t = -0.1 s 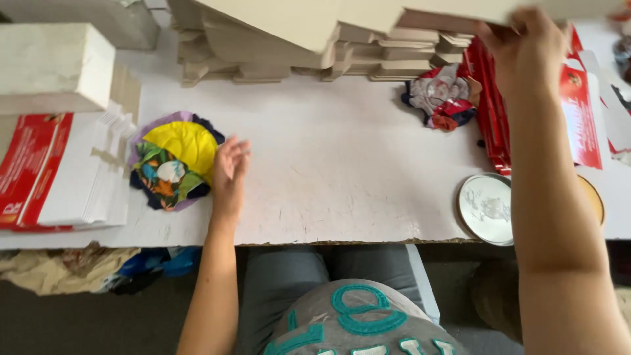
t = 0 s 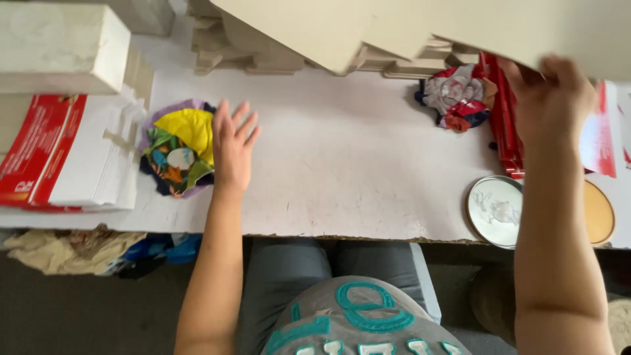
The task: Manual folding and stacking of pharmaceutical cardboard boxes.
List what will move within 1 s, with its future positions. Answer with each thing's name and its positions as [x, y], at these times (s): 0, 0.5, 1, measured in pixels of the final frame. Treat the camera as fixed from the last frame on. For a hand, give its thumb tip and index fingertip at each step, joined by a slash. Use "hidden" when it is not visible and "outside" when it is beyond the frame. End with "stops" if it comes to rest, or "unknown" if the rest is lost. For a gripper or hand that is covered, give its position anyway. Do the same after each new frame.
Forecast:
flat die-cut cardboard box blank, beige inside with red and white print: [404, 25] [373, 189] [307, 205]
left hand: [225, 122]/[226, 100] [267, 196]/[267, 184] [215, 216]/[184, 208]
right hand: [556, 59]/[561, 48] [505, 182]/[506, 171] [344, 223]/[358, 170]

